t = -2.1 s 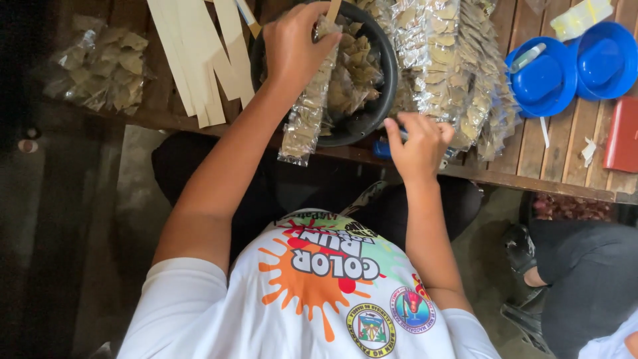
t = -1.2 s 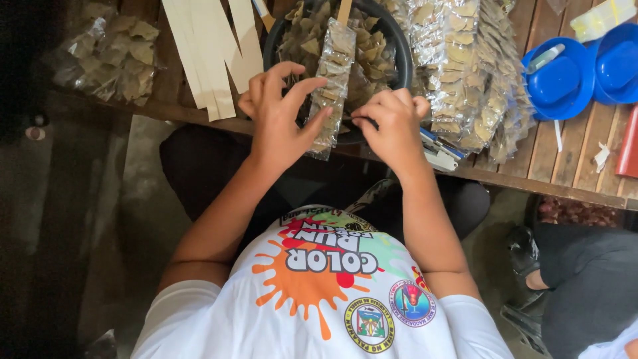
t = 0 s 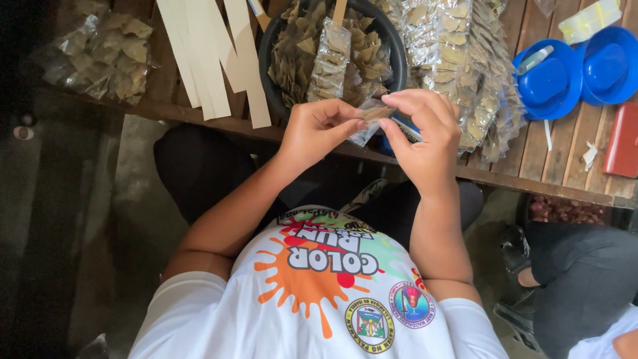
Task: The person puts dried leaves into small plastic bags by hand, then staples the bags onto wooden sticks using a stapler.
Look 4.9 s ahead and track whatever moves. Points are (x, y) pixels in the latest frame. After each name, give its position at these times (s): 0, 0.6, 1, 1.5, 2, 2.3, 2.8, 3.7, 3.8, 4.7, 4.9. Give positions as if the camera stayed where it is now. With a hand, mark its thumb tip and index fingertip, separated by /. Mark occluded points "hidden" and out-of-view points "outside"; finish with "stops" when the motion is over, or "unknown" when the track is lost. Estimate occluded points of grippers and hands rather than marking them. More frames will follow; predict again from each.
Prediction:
small clear bag with dried leaf: (371, 119) (367, 120) (364, 124) (364, 123) (360, 127) (358, 130) (360, 136) (361, 147) (362, 149) (361, 150) (365, 147)
left hand: (360, 123)/(361, 114) (359, 125)/(361, 114) (361, 127)/(365, 114) (362, 127)/(364, 113) (360, 114)/(367, 111) (359, 114)/(364, 113) (359, 130)/(367, 102) (365, 143)/(367, 101) stops
right hand: (381, 113)/(384, 99) (380, 113)/(381, 107) (370, 122)/(378, 117) (369, 120)/(372, 122) (369, 120)/(371, 124) (360, 124)/(363, 129) (372, 133)/(366, 122) (375, 132)/(376, 134) (376, 139)/(375, 140) (370, 139)/(376, 132) (375, 131)/(375, 132)

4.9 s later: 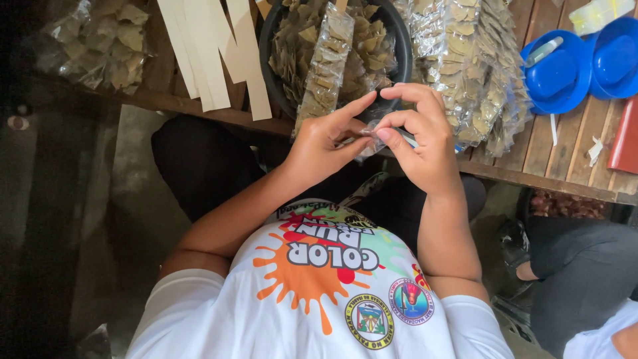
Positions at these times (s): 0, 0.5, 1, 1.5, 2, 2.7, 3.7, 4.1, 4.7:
small clear bag with dried leaf: (369, 142) (364, 144) (367, 138) (365, 136) (368, 123) (369, 136) (366, 133) (368, 138) (374, 150)
left hand: (367, 139)/(370, 94) (364, 137)/(367, 91) (363, 135)/(364, 88) (361, 133)/(361, 88) (367, 124)/(357, 75) (361, 129)/(369, 106) (372, 139)/(368, 92) (369, 142)/(380, 110) (364, 131)/(366, 130)
right hand: (379, 125)/(379, 127) (363, 145)/(363, 130) (388, 132)/(389, 115) (402, 118)/(414, 113) (382, 120)/(407, 119) (382, 126)/(386, 123) (379, 134)/(385, 121) (381, 139)/(386, 137) (391, 134)/(392, 138)

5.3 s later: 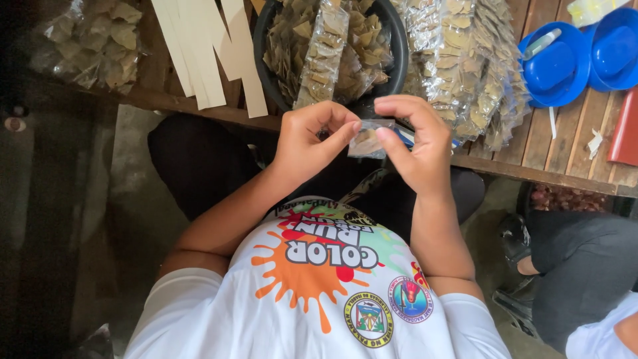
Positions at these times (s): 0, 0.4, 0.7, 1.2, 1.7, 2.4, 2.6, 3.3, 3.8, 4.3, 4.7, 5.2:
wooden stick with stapled leaf packets: (326, 48) (326, 48) (326, 48) (324, 56) (326, 59) (394, 91) (396, 91) (396, 100) (400, 96) (392, 104) (379, 94) (380, 102)
blue and white stapler: (405, 134) (405, 134) (405, 134) (405, 134) (405, 134) (405, 134) (405, 134) (405, 134) (405, 134) (405, 134) (423, 129) (420, 126)
small clear bag with dried leaf: (369, 140) (365, 142) (383, 144) (412, 151) (396, 145) (401, 100) (400, 104) (395, 111) (402, 110) (394, 116) (382, 105) (379, 117)
left hand: (357, 122)/(357, 124) (355, 126)/(358, 127) (346, 73)/(344, 63) outside outside (378, 87)/(379, 77) (379, 93)/(379, 78) (385, 123)/(376, 108) (385, 123)/(377, 109) (376, 117)/(373, 111) (364, 108)/(359, 99) (368, 116)/(364, 109)
right hand: (376, 126)/(380, 111) (385, 124)/(384, 128) (413, 126)/(406, 132) (429, 135)/(425, 142) (405, 125)/(399, 130) (407, 85)/(408, 84) (404, 91)/(405, 89) (406, 99)/(407, 96) (406, 94)/(409, 107) (398, 101)/(405, 110) (406, 106)/(410, 105) (438, 126)/(417, 109)

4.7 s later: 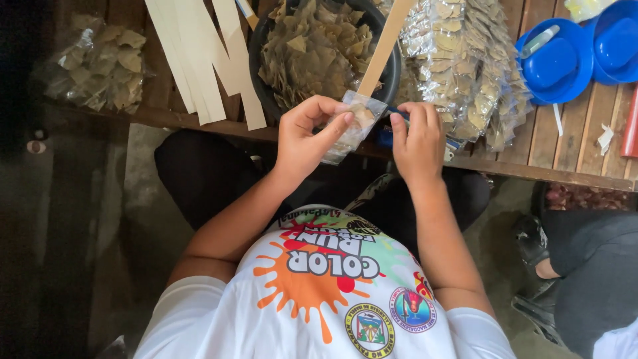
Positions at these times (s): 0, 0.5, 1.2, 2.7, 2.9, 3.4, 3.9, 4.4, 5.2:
wooden stick with stapled leaf packets: (361, 103) (361, 110) (378, 135) hidden (321, 59) stops
blue and white stapler: (404, 135) (404, 131) (395, 136) (384, 124) (394, 140) stops
small clear bag with dried leaf: (360, 114) (357, 125) (371, 142) hidden (334, 22) stops
left hand: (351, 116)/(347, 108) (356, 124)/(352, 117) (371, 143)/(371, 138) unknown
right hand: (395, 112)/(401, 110) (429, 129)/(409, 114) (455, 112)/(401, 116) (398, 113)/(393, 102) (378, 129)/(368, 114) (386, 116)/(377, 100) (335, 139)/(338, 131) (339, 135)/(342, 139) (364, 130)/(373, 120)

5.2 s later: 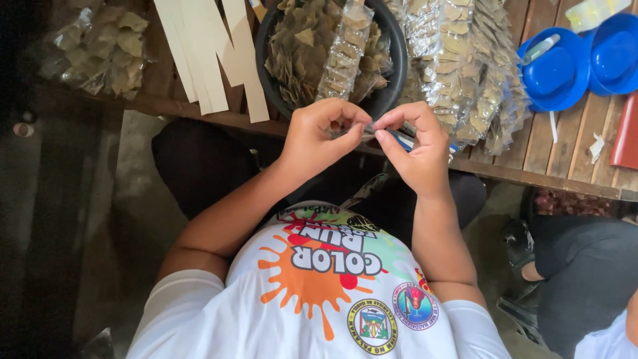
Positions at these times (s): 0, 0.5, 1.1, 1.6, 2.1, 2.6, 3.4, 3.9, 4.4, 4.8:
wooden stick with stapled leaf packets: (346, 50) (346, 50) (346, 50) (346, 50) (346, 50) (346, 50) (346, 50) (346, 50) (346, 50) (356, 71)
small clear bag with dried leaf: (368, 131) (372, 126) (366, 142) (361, 143) (369, 138) (364, 150) (362, 155) (347, 163) (347, 141) (352, 130)
left hand: (365, 124)/(366, 119) (367, 123)/(369, 112) (359, 131)/(366, 101) (356, 130)/(348, 104) (359, 134)/(361, 125) (355, 139)/(351, 136) (357, 148)/(356, 150) (341, 155)/(338, 157) (315, 116)/(304, 103) (325, 122)/(319, 124)
right hand: (375, 128)/(384, 119) (377, 126)/(397, 113) (376, 135)/(398, 121) (381, 129)/(394, 133) (389, 126)/(384, 128) (383, 131)/(386, 124) (368, 142)/(369, 149) (352, 154)/(355, 154) (360, 124)/(359, 129) (362, 113)/(360, 116)

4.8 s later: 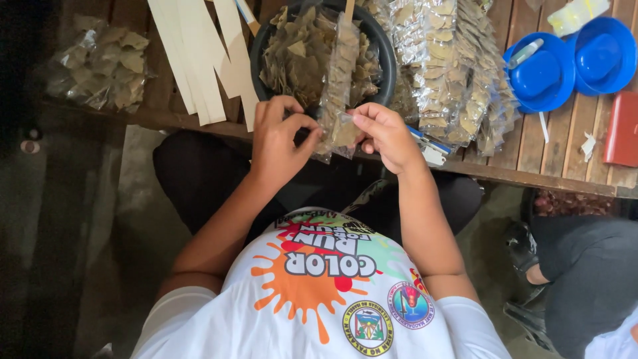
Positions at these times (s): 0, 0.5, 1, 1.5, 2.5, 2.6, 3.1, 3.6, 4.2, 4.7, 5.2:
wooden stick with stapled leaf packets: (339, 75) (348, 88) (369, 110) (378, 128) (368, 127) (367, 127) (358, 124) (370, 130) (366, 138) (359, 128) (363, 128)
blue and white stapler: (427, 146) (427, 146) (427, 146) (427, 146) hidden hidden (435, 151) (415, 141) (390, 143) (407, 132) (395, 140)
small clear bag with dried leaf: (347, 33) (344, 46) (370, 118) hidden hidden hidden hidden hidden hidden hidden hidden
small clear bag with dried leaf: (345, 135) (341, 150) (376, 177) (371, 144) (360, 147) (361, 146) (357, 142) (366, 147) (367, 151) (360, 148) (362, 148)
left hand: (317, 128)/(311, 130) (304, 92)/(311, 82) (355, 133)/(362, 123) (359, 165)/(364, 141) (361, 146)/(354, 152) (360, 145)/(352, 153) (356, 141)/(349, 148) (362, 147)/(356, 155) (362, 152)/(357, 157) (358, 149)/(353, 148) (361, 148)/(356, 151)
right hand: (354, 118)/(352, 121) (352, 134)/(354, 136) (389, 157)/(393, 157) (388, 126)/(399, 128) (378, 131)/(387, 130) (384, 127)/(393, 123) (379, 128)/(396, 119) (449, 138)/(414, 118) (424, 119)/(385, 127) (431, 111)/(406, 116) (403, 117)/(404, 112)

